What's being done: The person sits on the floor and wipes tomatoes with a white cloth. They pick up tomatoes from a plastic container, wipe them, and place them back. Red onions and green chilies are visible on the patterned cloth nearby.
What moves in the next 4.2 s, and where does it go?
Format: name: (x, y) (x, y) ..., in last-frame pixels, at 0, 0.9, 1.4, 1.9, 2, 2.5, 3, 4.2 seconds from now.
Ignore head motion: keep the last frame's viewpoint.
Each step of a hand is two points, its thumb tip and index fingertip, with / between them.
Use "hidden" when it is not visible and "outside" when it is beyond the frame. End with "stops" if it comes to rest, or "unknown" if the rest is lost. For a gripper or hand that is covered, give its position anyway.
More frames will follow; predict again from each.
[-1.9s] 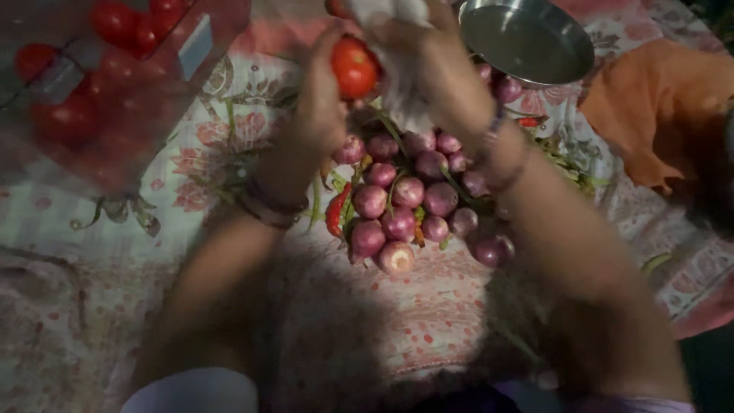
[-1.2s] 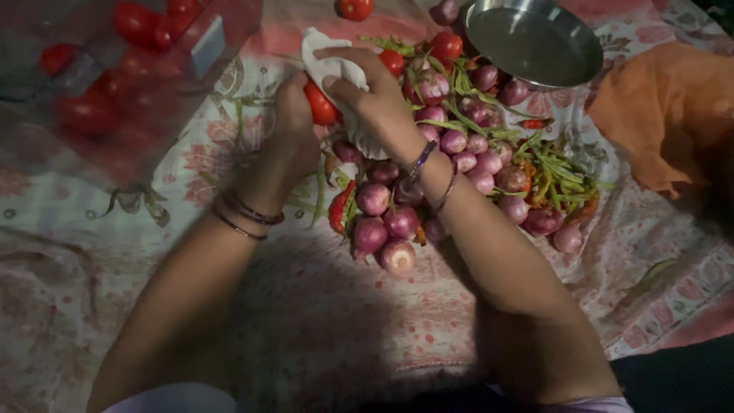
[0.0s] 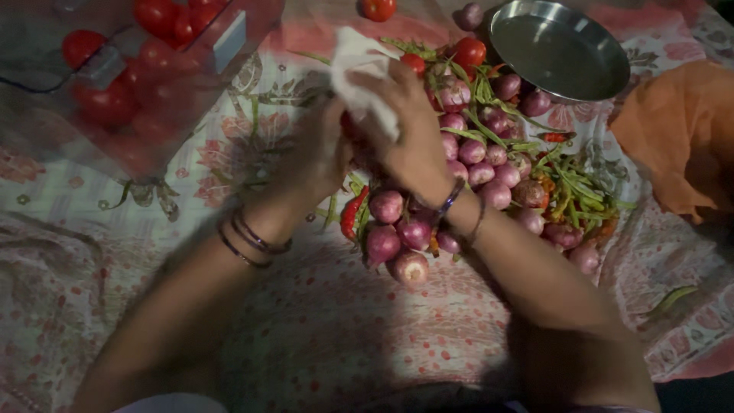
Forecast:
white cloth: (365, 78) (364, 75) (358, 76) (362, 88) (382, 90) (400, 92) (378, 87) (366, 79)
red tomato: (350, 124) (355, 135) (355, 139) (354, 143) (361, 125) (369, 111) (357, 120) hidden
left hand: (351, 102)/(364, 97) (343, 90)/(369, 96) (333, 99)/(370, 99) (333, 112)/(369, 119) (334, 106)/(375, 120) (345, 90)/(379, 110) (337, 92)/(372, 102) (355, 85)/(386, 99)
right hand: (361, 123)/(352, 78) (365, 123)/(354, 75) (370, 144)/(351, 90) (361, 137)/(350, 92) (369, 120)/(363, 78) (383, 99)/(382, 63) (367, 119)/(365, 74) (361, 124)/(358, 81)

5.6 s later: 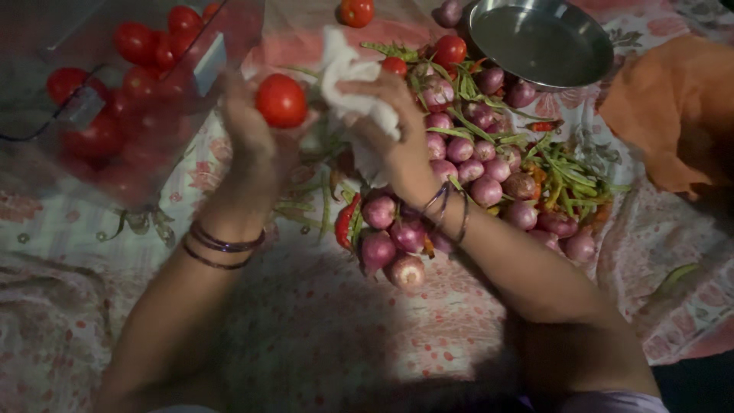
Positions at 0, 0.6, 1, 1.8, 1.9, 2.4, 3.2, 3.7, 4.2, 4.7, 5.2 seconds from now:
white cloth: (356, 98) (391, 87) (394, 86) (466, 53) (486, 51) (460, 57) (325, 98) (338, 96) (341, 99) (337, 94) (359, 81)
red tomato: (281, 101) (202, 25) outside hidden hidden hidden hidden hidden hidden hidden hidden
red tomato: (393, 69) (393, 69) (393, 69) (393, 69) (393, 69) hidden hidden hidden hidden hidden (334, 114)
left hand: (220, 62)/(277, 60) outside outside (362, 57)/(356, 48) (387, 85)/(384, 68) (391, 76)/(411, 52) (323, 105)/(357, 124) (315, 108)/(351, 105) (317, 107)/(357, 106) (304, 96)/(347, 93) (329, 91)/(356, 89)
right hand: (353, 124)/(345, 91) (388, 84)/(385, 50) (390, 82)/(387, 47) (487, 23)/(483, 7) (520, 10)/(510, 1) (476, 24)/outside (337, 168)/(313, 121) (335, 147)/(327, 103) (340, 142)/(330, 103) (339, 142)/(330, 100) (352, 122)/(353, 80)

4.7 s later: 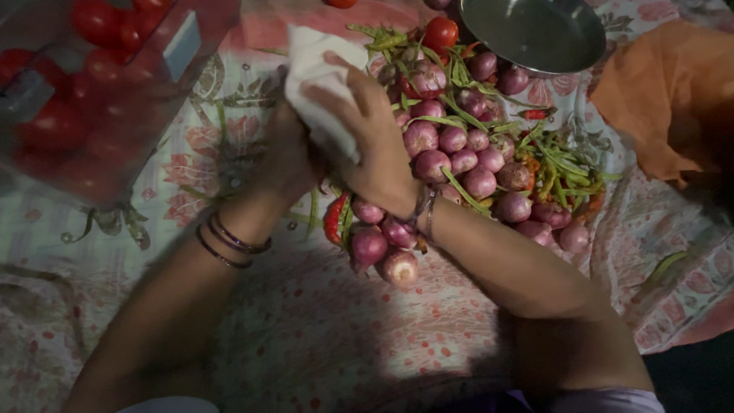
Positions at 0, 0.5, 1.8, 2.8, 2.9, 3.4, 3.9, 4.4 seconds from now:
white cloth: (321, 83) (344, 68) (378, 84) (379, 87) (376, 90) (371, 97) (363, 64) (371, 97)
red tomato: hidden (317, 104) (347, 84) (353, 79) (354, 74) (342, 91) (328, 91) (338, 67)
left hand: (285, 85)/(332, 81) (313, 79)/(342, 77) (366, 108)/(342, 67) (364, 104)/(352, 43) (350, 87)/(341, 49) (318, 68)/(345, 95) (354, 113)/(345, 57) (343, 78)/(346, 54)
right hand: (324, 135)/(313, 89) (338, 113)/(338, 67) (379, 80)/(370, 47) (378, 86)/(375, 48) (381, 83)/(374, 43) (367, 90)/(358, 56) (358, 104)/(355, 63) (372, 88)/(366, 51)

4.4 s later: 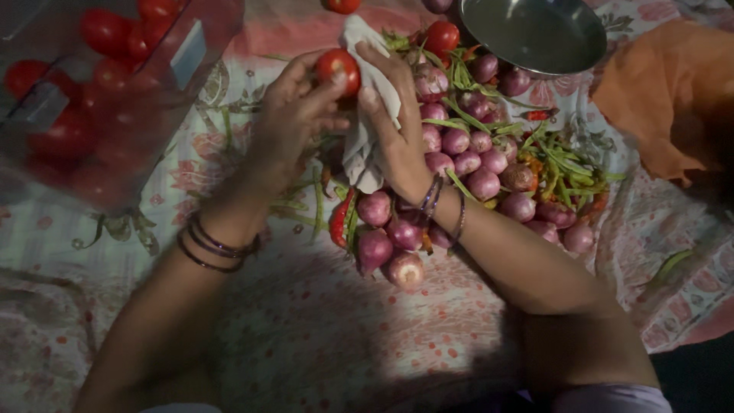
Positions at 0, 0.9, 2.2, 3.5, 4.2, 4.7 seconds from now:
white cloth: (369, 101) (373, 118) (379, 86) (382, 116) (374, 92) (376, 92)
red tomato: (337, 72) (349, 87) (358, 112) (360, 94) (318, 91) (321, 91)
left hand: (342, 83)/(345, 60) (333, 77)/(346, 70) (347, 90)/(360, 84) (345, 85)/(358, 79) (325, 93)/(329, 80) (323, 74)/(329, 77)
right hand: (370, 93)/(365, 57) (381, 81)/(365, 46) (370, 85)/(354, 55) (379, 76)/(357, 50) (421, 60)/(393, 24) (373, 71)/(376, 39)

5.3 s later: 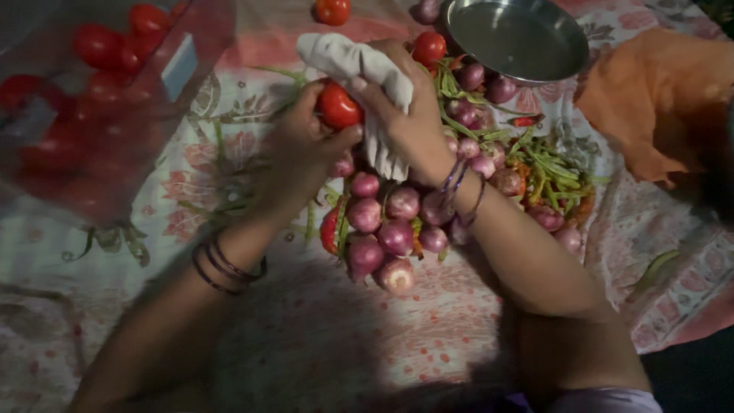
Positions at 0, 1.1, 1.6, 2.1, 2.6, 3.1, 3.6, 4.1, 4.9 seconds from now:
white cloth: (373, 89) (343, 92) (335, 102) (330, 99) (327, 92) (333, 94) (340, 67) (345, 68) (383, 128)
red tomato: (341, 104) (337, 128) (328, 123) (324, 124) (323, 126) (324, 125) (318, 92) (322, 97) (339, 94)
left hand: (359, 127)/(344, 92) (353, 142)/(334, 119) (319, 122)/(333, 120) (330, 127)/(335, 116) (342, 133)/(323, 107) (341, 131)/(325, 109) (315, 93)/(338, 88) (342, 105)/(336, 75) (368, 122)/(334, 71)
right hand: (359, 92)/(358, 57) (345, 118)/(341, 81) (354, 122)/(325, 86) (351, 124)/(325, 91) (355, 122)/(325, 88) (362, 119)/(332, 92) (355, 114)/(331, 63) (347, 111)/(340, 61) (424, 62)/(404, 85)

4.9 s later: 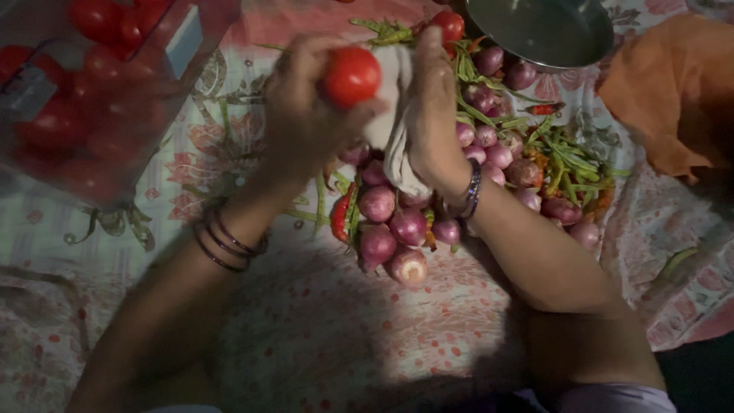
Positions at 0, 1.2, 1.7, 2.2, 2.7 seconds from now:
white cloth: (395, 115) (403, 93) (388, 94) (387, 70) (369, 62)
red tomato: (351, 77) (349, 71) (382, 103) (368, 86) (334, 78)
left hand: (382, 107)/(346, 52) (368, 91)/(340, 43) (400, 129)/(376, 67) (386, 109)/(353, 54) (300, 49)/(341, 60)
right hand: (442, 43)/(419, 69) (435, 44)/(407, 41) (401, 39)/(383, 63) (391, 53)/(373, 53) (372, 77)/(370, 50)

